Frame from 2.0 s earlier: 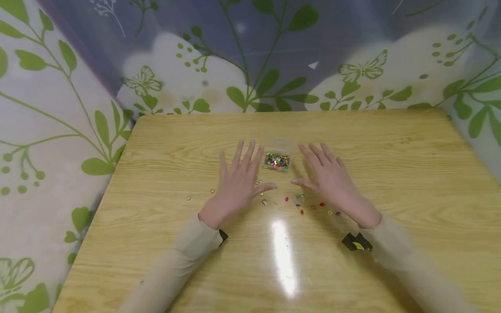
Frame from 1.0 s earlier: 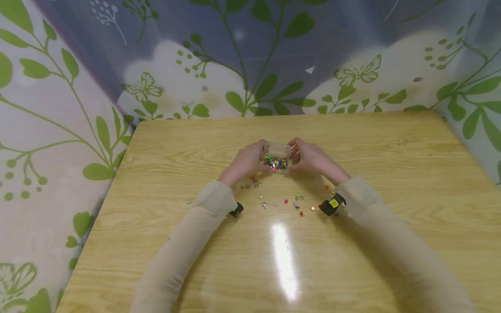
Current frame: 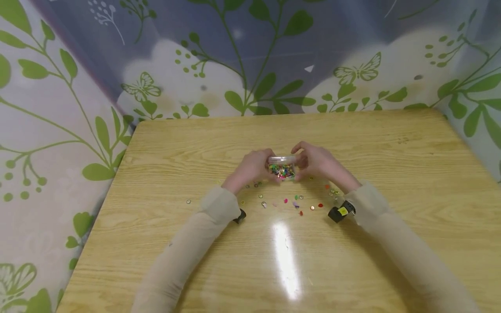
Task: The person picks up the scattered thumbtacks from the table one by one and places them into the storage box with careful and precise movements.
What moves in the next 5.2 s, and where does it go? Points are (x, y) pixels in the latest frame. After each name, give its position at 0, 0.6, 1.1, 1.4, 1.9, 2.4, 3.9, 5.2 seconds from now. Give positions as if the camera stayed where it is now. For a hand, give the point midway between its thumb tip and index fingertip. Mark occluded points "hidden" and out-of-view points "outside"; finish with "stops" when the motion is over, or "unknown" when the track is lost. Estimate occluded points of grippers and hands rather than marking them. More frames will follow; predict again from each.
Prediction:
clear plastic thumbtack box: (282, 169) (285, 179) (286, 184) stops
small gold thumbtack: hidden hidden hidden hidden (315, 179) (313, 180) (292, 180) hidden
left hand: (277, 172) (281, 180) (280, 185) (279, 185) (279, 186) (278, 187) (276, 190) (276, 190)
right hand: (292, 165) (295, 174) (297, 178) (304, 163) (314, 165) (309, 178) (293, 182) (299, 170)

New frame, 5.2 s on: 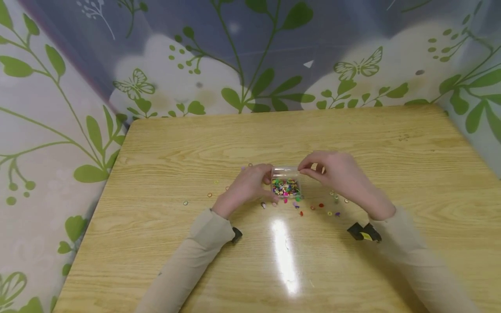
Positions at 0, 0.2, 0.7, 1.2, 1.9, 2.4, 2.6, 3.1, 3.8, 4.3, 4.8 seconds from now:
copper metallic thumbtack: (346, 201) (346, 201) (346, 201) (345, 200) (324, 189) (296, 189) (290, 190) (288, 184) hidden hidden hidden
right hand: (299, 169) (310, 165) (337, 194) (340, 199) (322, 189) (295, 188) (290, 189) (287, 185) (291, 186) (320, 185) (327, 191)

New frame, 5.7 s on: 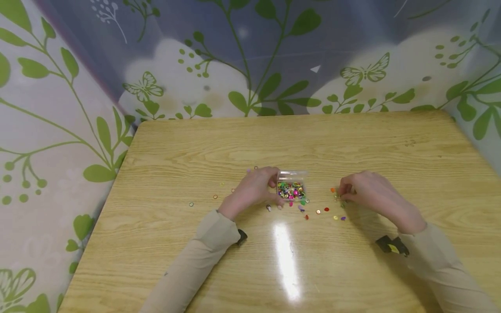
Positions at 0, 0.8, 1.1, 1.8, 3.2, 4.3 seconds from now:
gold metallic thumbtack: (341, 196) (339, 195) (337, 191) (321, 191) (295, 182) hidden
right hand: (336, 196) (336, 196) (335, 191) (319, 191) (296, 184) (329, 194)

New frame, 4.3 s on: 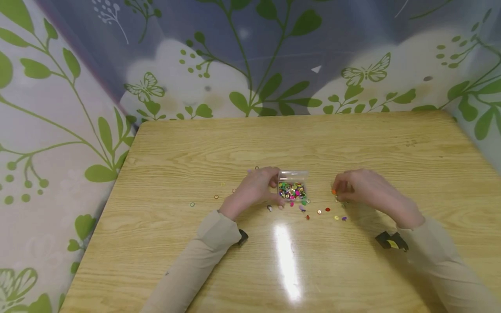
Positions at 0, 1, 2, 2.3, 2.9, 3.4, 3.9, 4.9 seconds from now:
orange thumbtack: (333, 192) (331, 191) (299, 191) (299, 189) hidden hidden hidden hidden
right hand: (330, 194) (329, 191) (297, 190) (298, 189) (302, 188) (328, 188) (334, 196) (329, 195)

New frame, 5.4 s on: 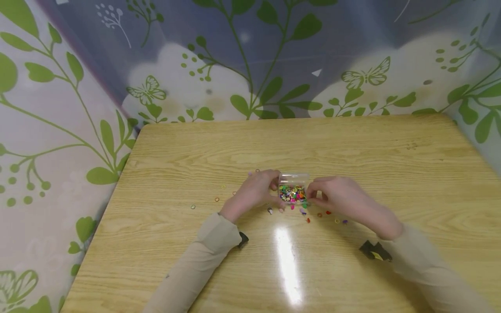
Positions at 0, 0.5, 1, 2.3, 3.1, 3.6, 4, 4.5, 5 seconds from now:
gold metallic thumbtack: (308, 199) (302, 195) (301, 187) hidden hidden hidden hidden hidden hidden
pale gold thumbtack: hidden hidden hidden (346, 201) (347, 201) (339, 193) (316, 194) (293, 195) (292, 193)
right hand: (307, 198) (301, 195) (300, 187) (341, 191) (342, 202) (335, 194) (314, 194) (294, 196) (291, 194)

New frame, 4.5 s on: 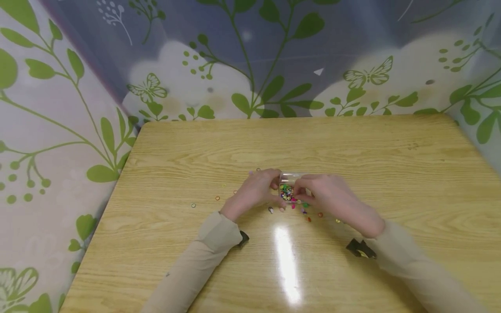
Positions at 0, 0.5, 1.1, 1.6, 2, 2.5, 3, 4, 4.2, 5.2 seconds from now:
purple thumbtack: (346, 221) (346, 221) (346, 221) (346, 221) (345, 221) (344, 220) (344, 209) (310, 194) (305, 191) hidden
right hand: (295, 195) (292, 194) (292, 189) (312, 193) (332, 210) (338, 216) (339, 207) (309, 193) (304, 190) (318, 181)

